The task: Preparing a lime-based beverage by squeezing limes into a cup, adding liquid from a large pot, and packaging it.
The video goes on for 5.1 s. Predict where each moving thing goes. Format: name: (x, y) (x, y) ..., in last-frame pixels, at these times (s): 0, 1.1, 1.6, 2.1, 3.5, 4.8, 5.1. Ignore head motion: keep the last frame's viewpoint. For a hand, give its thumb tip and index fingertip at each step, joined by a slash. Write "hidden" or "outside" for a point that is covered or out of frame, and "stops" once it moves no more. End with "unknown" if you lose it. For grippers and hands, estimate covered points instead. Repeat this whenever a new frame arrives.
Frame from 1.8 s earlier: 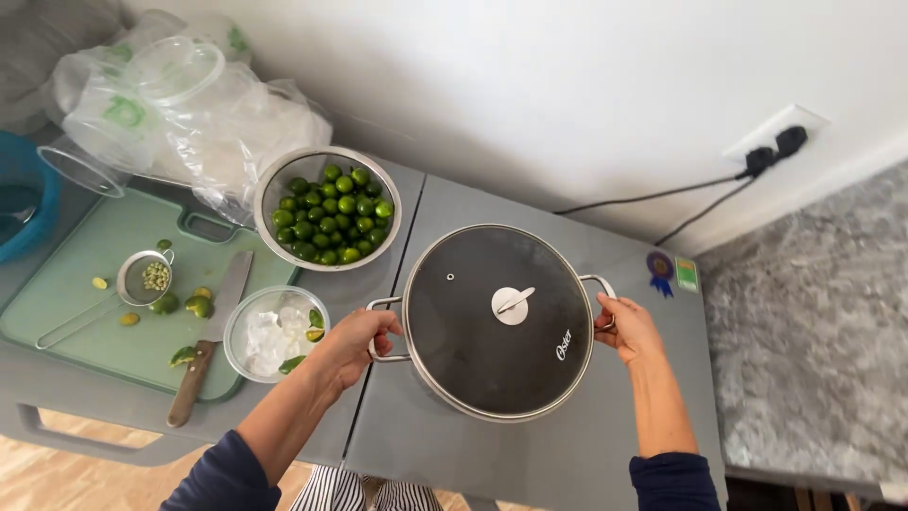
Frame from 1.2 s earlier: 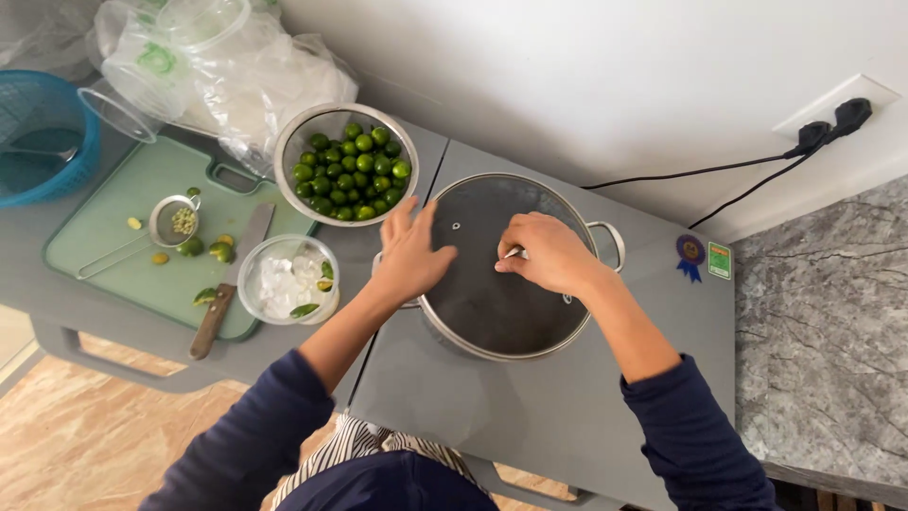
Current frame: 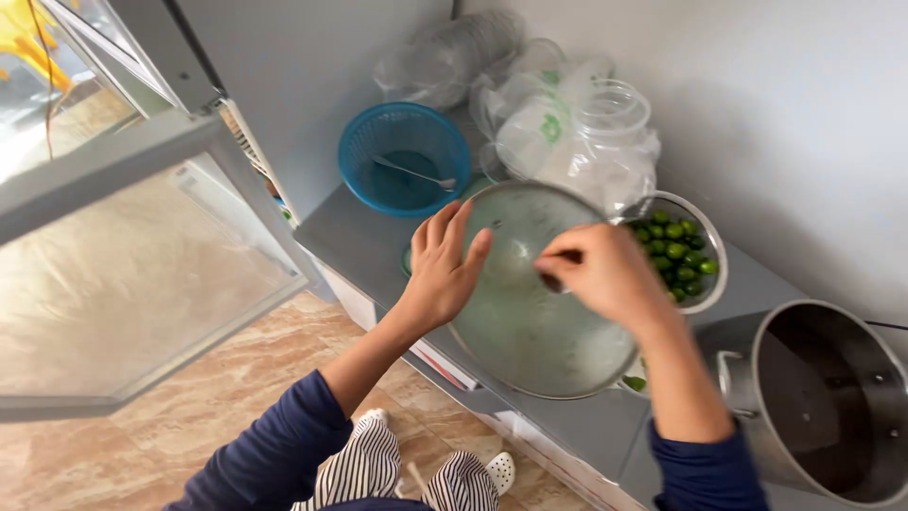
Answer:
glass pot lid: (539, 290) (489, 262) (486, 252) stops
glass refrigerator door: (135, 277) (135, 277) (27, 306) (76, 278) (226, 157) stops
left hand: (487, 240)/(467, 202) (467, 249)/(455, 208) (125, 210)/outside outside outside outside outside
right hand: (540, 265)/(545, 263) (495, 240)/(502, 229) (271, 198)/(266, 182) outside outside outside outside

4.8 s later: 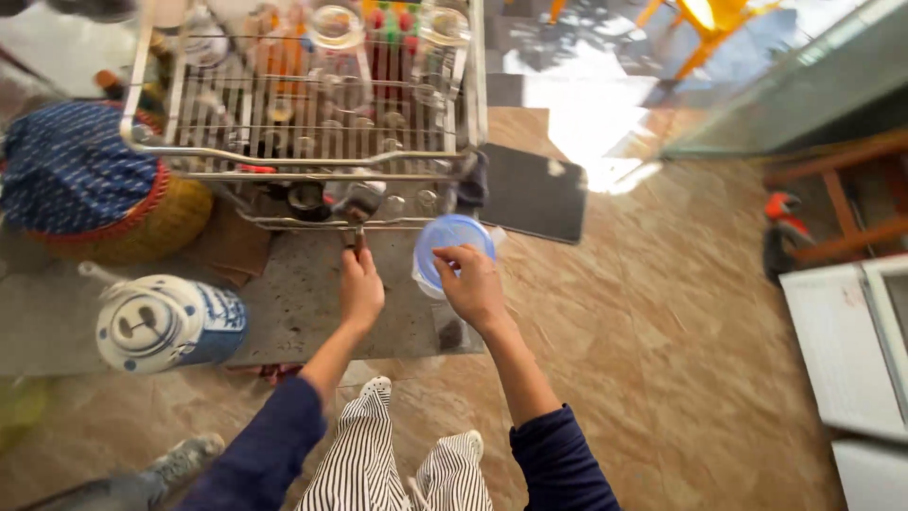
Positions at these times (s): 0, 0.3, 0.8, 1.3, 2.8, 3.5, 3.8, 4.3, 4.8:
metal ladle with wooden handle: (359, 203) (594, 274) outside outside outside outside outside outside outside
left hand: (365, 249)/(363, 255) (572, 334)/(578, 347) outside outside outside outside outside outside outside
right hand: (439, 262)/(437, 252) (590, 345)/(565, 352) outside outside outside outside outside outside outside

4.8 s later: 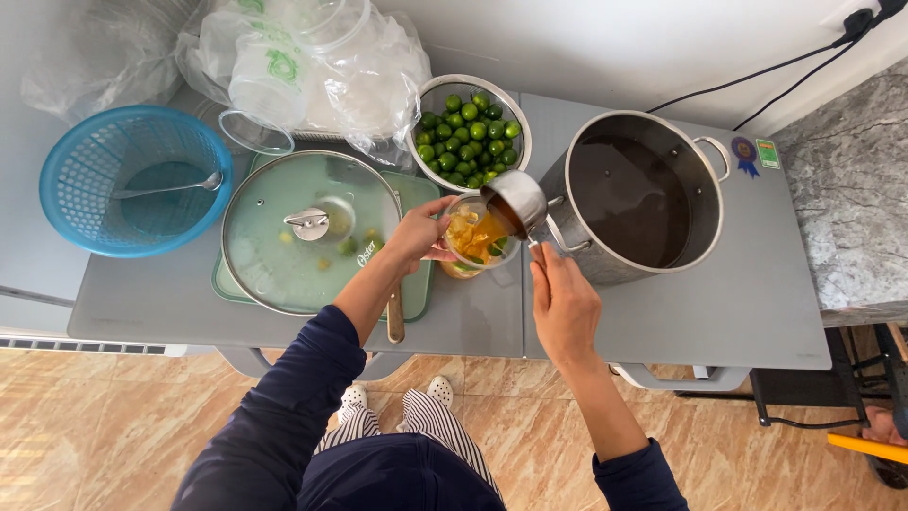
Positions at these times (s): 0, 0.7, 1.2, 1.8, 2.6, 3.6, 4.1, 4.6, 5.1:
metal ladle with wooden handle: (514, 203) (656, 177) (606, 189) (609, 180) (529, 206) (601, 207) (626, 190) (543, 201) (542, 193)
left hand: (450, 217)/(458, 199) (495, 273)/(448, 188) (487, 275)/(461, 187) (487, 278)/(460, 187) (476, 283)/(462, 190) (473, 282)/(451, 193) (474, 282)/(453, 194) (469, 278)/(458, 191) (457, 278)/(456, 189)
right hand: (536, 264)/(545, 244) (649, 213)/(657, 211) (645, 216)/(635, 222) (661, 222)/(648, 225) (556, 258)/(562, 239) (624, 227)/(625, 223) (668, 226)/(658, 227) (581, 242)/(577, 231) (574, 247)/(578, 227)

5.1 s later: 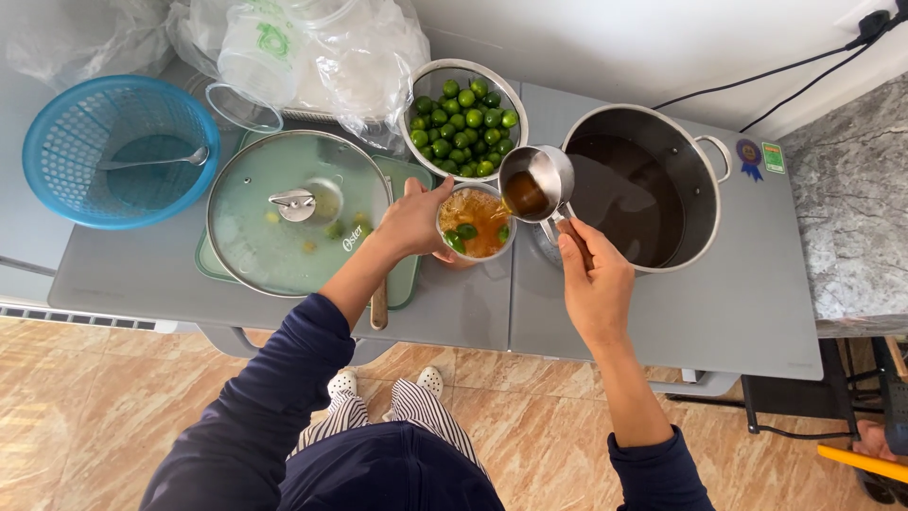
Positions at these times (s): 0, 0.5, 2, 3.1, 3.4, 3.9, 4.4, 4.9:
metal ladle with wooden handle: (535, 182) (617, 182) (392, 190) hidden hidden hidden hidden (392, 191)
clear plastic cup lid: hidden hidden hidden hidden (202, 89) (168, 33) outside outside
clear plastic cup lid: hidden hidden hidden hidden (225, 106) (205, 58) outside (261, 23)
left hand: (447, 265)/(451, 175) (479, 233)/(486, 184) (309, 155)/(304, 152) (237, 112)/(236, 99) (263, 135)/(268, 126) (241, 85)/(241, 82) outside outside/(277, 21)
right hand: (565, 238)/(570, 218) (650, 224)/(634, 226) (370, 240)/(377, 217) (210, 43)/(194, 34) (229, 43)/(219, 34) (241, 56)/(230, 43) (145, 26)/outside (272, 65)/outside

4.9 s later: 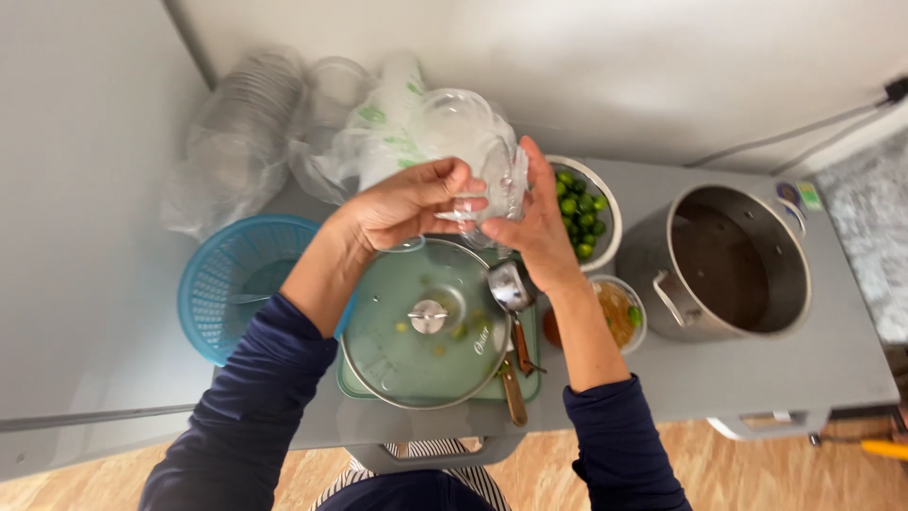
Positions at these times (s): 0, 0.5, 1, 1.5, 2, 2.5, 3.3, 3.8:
clear plastic cup with ice and limes: (603, 317) (586, 312) stops
clear plastic cup lid: (499, 177) (606, 299) (606, 297) (611, 308) stops
clear plastic cup lid: (477, 192) (526, 242) (542, 270) (234, 162) (312, 230) stops
plastic bag of stacked clear lids: (461, 135) (461, 135) (461, 135) (461, 135) (464, 142) (474, 153) stops
left hand: (463, 172)/(474, 181) (488, 212)/(498, 198) (516, 238)/(526, 229) (263, 179)/(261, 166) (466, 186)/(454, 97) (456, 166)/(493, 136) (451, 179)/(491, 159) (455, 178)/(493, 157)
right hand: (486, 225)/(528, 141) (563, 320)/(613, 268) (556, 324)/(588, 268) (533, 233)/(566, 196) (469, 208)/(511, 117) (504, 133)/(491, 128) (503, 163)/(490, 155) (498, 163)/(505, 162)

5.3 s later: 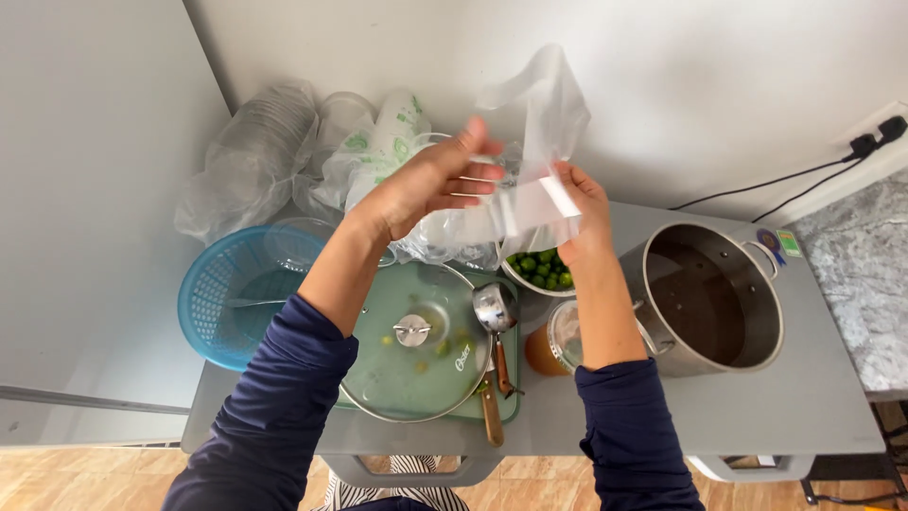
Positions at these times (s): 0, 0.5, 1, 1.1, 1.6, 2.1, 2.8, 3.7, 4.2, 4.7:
clear plastic cup with ice and limes: (559, 343) (559, 343) (559, 343) (559, 343) (559, 343) (559, 343) (559, 343) (559, 343) (567, 339) (739, 320)
clear plastic cup lid: (579, 335) (579, 335) (579, 335) (579, 335) (579, 335) (579, 335) (579, 335) (579, 335) (578, 326) (782, 304)
small clear plastic carry bag: (532, 170) (446, 224) (532, 357) (572, 392) (585, 493) (589, 508) outside (566, 447) (491, 313) (597, 252)
left hand: (481, 138)/(502, 175) (465, 225)/(445, 222) (494, 314)/(480, 295) (514, 355)/(469, 309) (613, 487)/(591, 468) outside/(629, 501) outside/(651, 501) (486, 469)/(530, 413) (414, 340)/(452, 288) (544, 244)/(569, 212)
right hand: (560, 167)/(547, 169) (519, 238)/(509, 236) (615, 388)/(615, 343) (650, 401)/(640, 363) (706, 478)/(748, 435) outside outside/(698, 503) (622, 391)/(639, 349) (565, 365)/(556, 294) (743, 343)/(749, 246)

